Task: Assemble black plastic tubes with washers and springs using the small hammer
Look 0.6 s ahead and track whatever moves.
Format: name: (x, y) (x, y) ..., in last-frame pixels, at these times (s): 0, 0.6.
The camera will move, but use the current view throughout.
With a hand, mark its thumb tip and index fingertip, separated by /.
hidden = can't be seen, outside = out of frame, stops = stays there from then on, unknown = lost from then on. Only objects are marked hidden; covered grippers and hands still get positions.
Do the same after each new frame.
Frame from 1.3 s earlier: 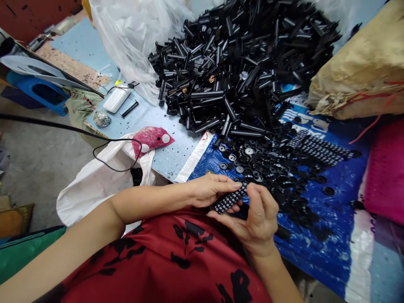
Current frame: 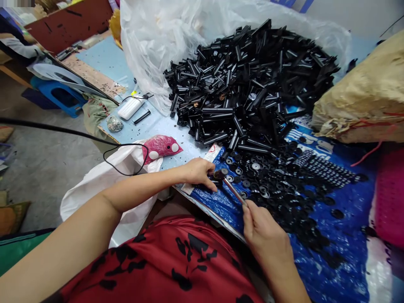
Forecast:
small hammer: (235, 192) (229, 207)
left hand: (218, 192)/(208, 178) (214, 185)/(209, 175)
right hand: (248, 214)/(249, 201) (242, 227)/(242, 211)

